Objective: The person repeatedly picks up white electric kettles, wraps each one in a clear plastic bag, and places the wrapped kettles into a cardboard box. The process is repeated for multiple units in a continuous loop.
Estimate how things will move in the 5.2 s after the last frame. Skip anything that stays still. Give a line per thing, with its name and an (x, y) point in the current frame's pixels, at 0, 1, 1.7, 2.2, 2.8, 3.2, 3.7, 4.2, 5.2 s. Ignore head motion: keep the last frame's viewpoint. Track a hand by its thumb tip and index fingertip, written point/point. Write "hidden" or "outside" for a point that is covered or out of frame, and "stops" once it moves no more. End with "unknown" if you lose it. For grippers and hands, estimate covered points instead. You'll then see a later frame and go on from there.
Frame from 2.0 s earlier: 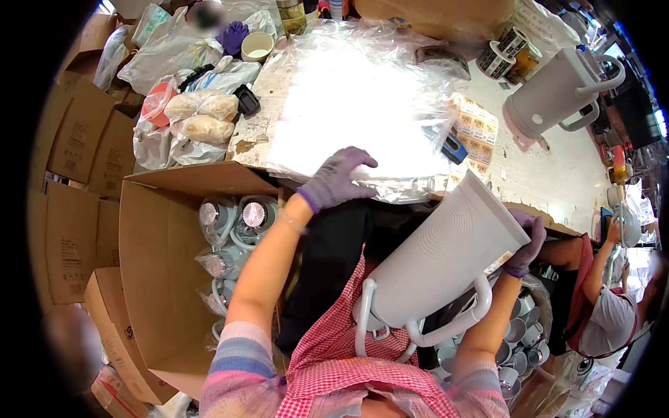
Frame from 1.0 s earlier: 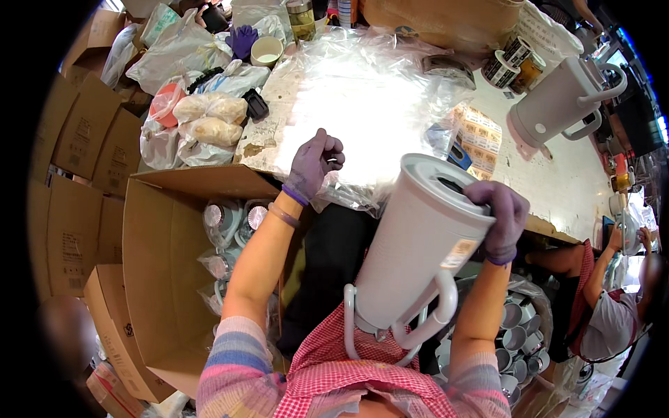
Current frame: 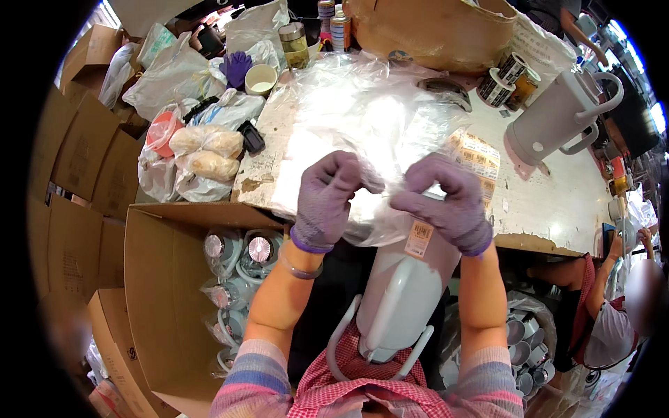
white kettle with loop handle: (406, 282) (432, 272) (410, 280) (126, 313) (196, 345) hidden hidden hidden hidden
white kettle with loop handle: (552, 117) (552, 117) (552, 117) (552, 117) (552, 117) (552, 117) (564, 125) (413, 320) (314, 303)
clear plastic bag: (382, 162) (432, 242) (417, 291) (132, 296) (198, 344) hidden hidden hidden hidden
left hand: (347, 165)/(361, 165) (391, 274)/(371, 235) (496, 415)/(506, 407) (55, 307)/(58, 298) (187, 350)/(178, 352) (214, 348)/(203, 348) (226, 261)/(222, 242) (400, 367)/(370, 219) (247, 310)/(255, 283)
right hand: (399, 210)/(410, 193) (375, 376)/(366, 356) (471, 361)/(476, 353) (548, 297)/(540, 260) (407, 340)/(396, 324) (509, 250)/(516, 222) (624, 120)/(616, 117) (536, 314)/(528, 273) (506, 386)/(535, 355)

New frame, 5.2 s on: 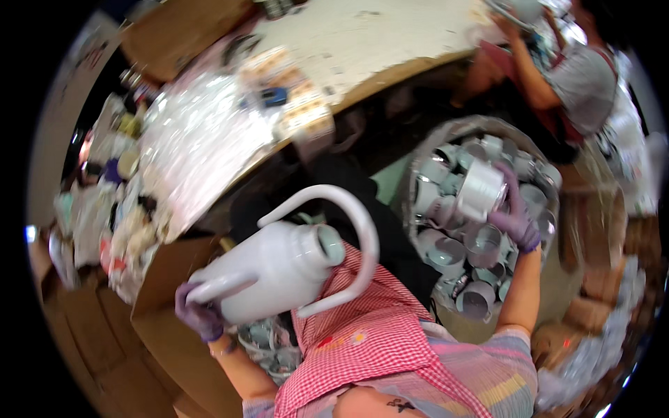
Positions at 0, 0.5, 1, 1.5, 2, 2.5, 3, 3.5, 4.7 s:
white kettle with loop handle: (267, 272) (258, 292) (211, 272) (237, 203) (264, 203) (263, 201) (335, 175) (342, 175) (261, 192)
clear plastic bag: hidden hidden hidden hidden hidden (190, 146) (190, 146) (203, 145) (163, 164)
white cup-shaped lid with metal top: (481, 190) (352, 257) (310, 262) (307, 266) (302, 264) (304, 268) hidden hidden (285, 268)
left hand: (187, 305)/(197, 287) (206, 318)/(210, 307) (169, 311)/(176, 310) (234, 186)/(232, 180) (208, 151)/(209, 155) (220, 162)/(207, 156) (222, 161)/(213, 166) (234, 163)/(237, 171) (169, 213)/(167, 210)
right hand: (486, 217)/(494, 164) (320, 259)/(307, 237) (315, 180)/(310, 170) (323, 127)/(326, 122) (240, 150)/(240, 137) (250, 149)/(256, 129) (368, 65)/(356, 97) (378, 69)/(368, 100) (215, 119)/(216, 116)

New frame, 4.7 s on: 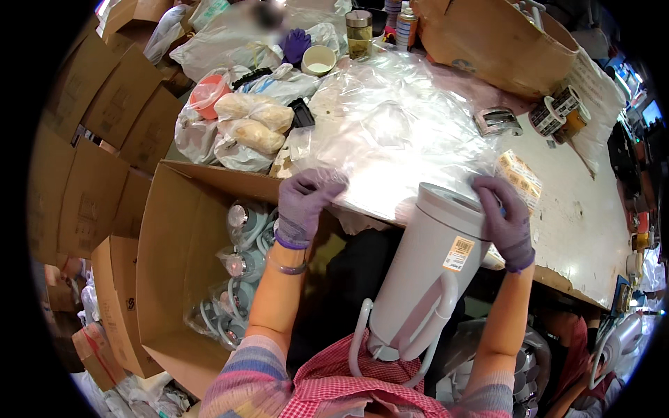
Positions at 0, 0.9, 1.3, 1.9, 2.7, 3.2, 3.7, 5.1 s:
white kettle with loop handle: (423, 270) (440, 281) (440, 281) (416, 273) (295, 278) (155, 272) (207, 279) hidden
white kettle with loop handle: hidden hidden hidden (611, 248) (611, 248) (611, 248) (611, 248) (417, 292)
clear plastic bag: (392, 146) (439, 151) (472, 192) (422, 245) (284, 291) (156, 271) (207, 279) hidden
white cup-shaped lid with metal top: (385, 348) (403, 354) (403, 354) (407, 367) (162, 304) (109, 265) hidden hidden
orange and white sticker: (458, 253) (478, 261) (478, 261) (405, 214) hidden hidden hidden hidden
left hand: (339, 185)/(338, 178) (384, 157)/(402, 162) (417, 212)/(415, 226) (389, 299)/(367, 250) (417, 378)/(464, 351) (108, 264)/(107, 261) (201, 284)/(188, 281) (359, 334)/(338, 260)
right hand: (482, 196)/(481, 191) (463, 216)/(490, 137) (508, 204)/(524, 197) (417, 372)/(456, 350) (603, 376)/(620, 353) (474, 313)/(461, 294) (423, 342)/(422, 329) (526, 377)/(540, 353)

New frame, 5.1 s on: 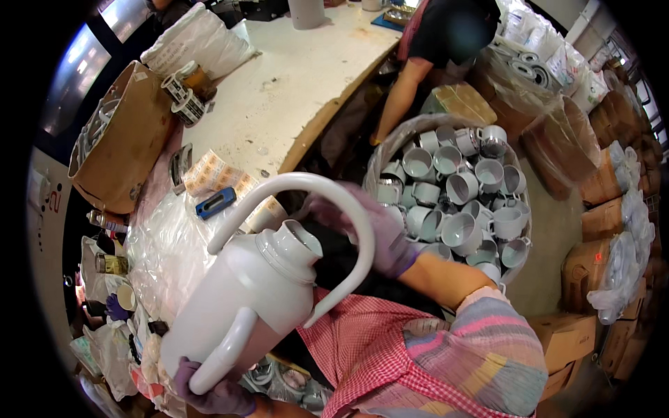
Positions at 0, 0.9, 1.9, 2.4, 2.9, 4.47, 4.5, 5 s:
white kettle with loop handle: (240, 308) (265, 348) (276, 357) (261, 364) (222, 367) (256, 302) (257, 303) (289, 255)
white cup-shaped lid with metal top: hidden (378, 210) (344, 273) (348, 280) (337, 314) (334, 331) stops
orange and white sticker: hidden hidden hidden hidden hidden (217, 283) (217, 282) (279, 219)
left hand: (215, 374)/(179, 365) (247, 384)/(230, 385) (277, 386)/(245, 389) (262, 395)/(243, 395) outside/(224, 404) (200, 273)/(194, 269) (201, 272)/(194, 269) (157, 315)/(156, 316)
right hand: (341, 212)/(323, 189) (376, 250)/(371, 183) (279, 251)/(266, 247) (298, 228)/(279, 233) (281, 258)/(269, 253) (217, 277)/(209, 259) (217, 275)/(209, 258) (256, 162)/(255, 191)

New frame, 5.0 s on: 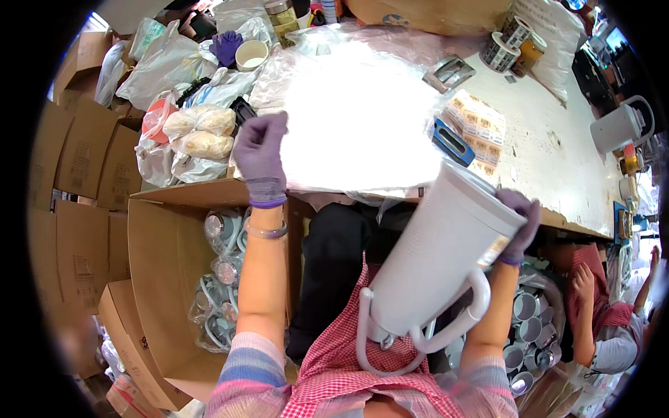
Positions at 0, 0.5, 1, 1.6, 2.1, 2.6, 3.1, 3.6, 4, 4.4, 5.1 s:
white kettle with loop handle: (437, 254) (436, 250) (415, 252) stops
clear plastic bag: (355, 120) (368, 128) (366, 104) (427, 93) (429, 136) (423, 195) (406, 189) (334, 183) (331, 209) (493, 186) (460, 151)
orange and white sticker: (493, 251) (490, 248) (450, 221) stops
left hand: (288, 121)/(284, 119) (331, 117)/(324, 101) (380, 118)/(381, 121) (428, 144)/(423, 113) (348, 181)/(362, 173) (353, 271)/(351, 259) (432, 251)/(426, 240) (400, 231)/(400, 221) (401, 241)/(402, 225) (378, 233)/(384, 209) (283, 69)/(304, 69)
right hand: (535, 202)/(503, 205) (525, 201)/(503, 207) (403, 133)/(407, 108) (501, 110)/(480, 97) (562, 147)/(562, 148) (543, 214)/(542, 188) (507, 196)/(512, 150) (402, 263)/(413, 230) (524, 236)/(493, 207) (601, 190)/(605, 167) (604, 213)/(593, 201)

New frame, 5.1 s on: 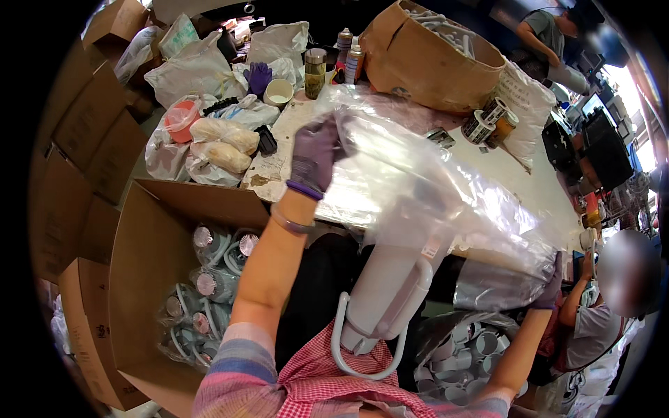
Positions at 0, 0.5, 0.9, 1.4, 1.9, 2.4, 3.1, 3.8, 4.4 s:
white kettle with loop handle: (399, 274) (399, 274) (399, 274) (399, 274) (399, 274) (399, 274) (359, 251) (229, 361) (164, 262)
clear plastic bag: (439, 199) (401, 161) (397, 189) (386, 187) (303, 136) (404, 240) (340, 205) (243, 353) (165, 262)
white cup-shaped lid with metal top: (358, 341) (358, 341) (358, 341) (358, 341) (358, 341) (358, 341) (407, 317) (223, 277) (145, 242)
orange and white sticker: (432, 247) (432, 247) (432, 247) (432, 247) (432, 247) (432, 247) (315, 199) hidden hidden
left hand: (335, 114)/(347, 118) (243, 128)/(252, 125) (272, 216)/(283, 202) (262, 206)/(267, 200) (395, 157)/(410, 165) (402, 271)/(390, 264) (319, 243)/(315, 238) (276, 287)/(282, 251) (145, 259)/(144, 243)
right hand: (558, 250)/(549, 242) (542, 190)/(534, 187) (549, 179)/(545, 173) (540, 166)/(544, 152) (444, 170)/(457, 162) (414, 294)/(411, 288) (407, 349)/(406, 350) (495, 308)/(492, 230) (376, 307)/(364, 291)

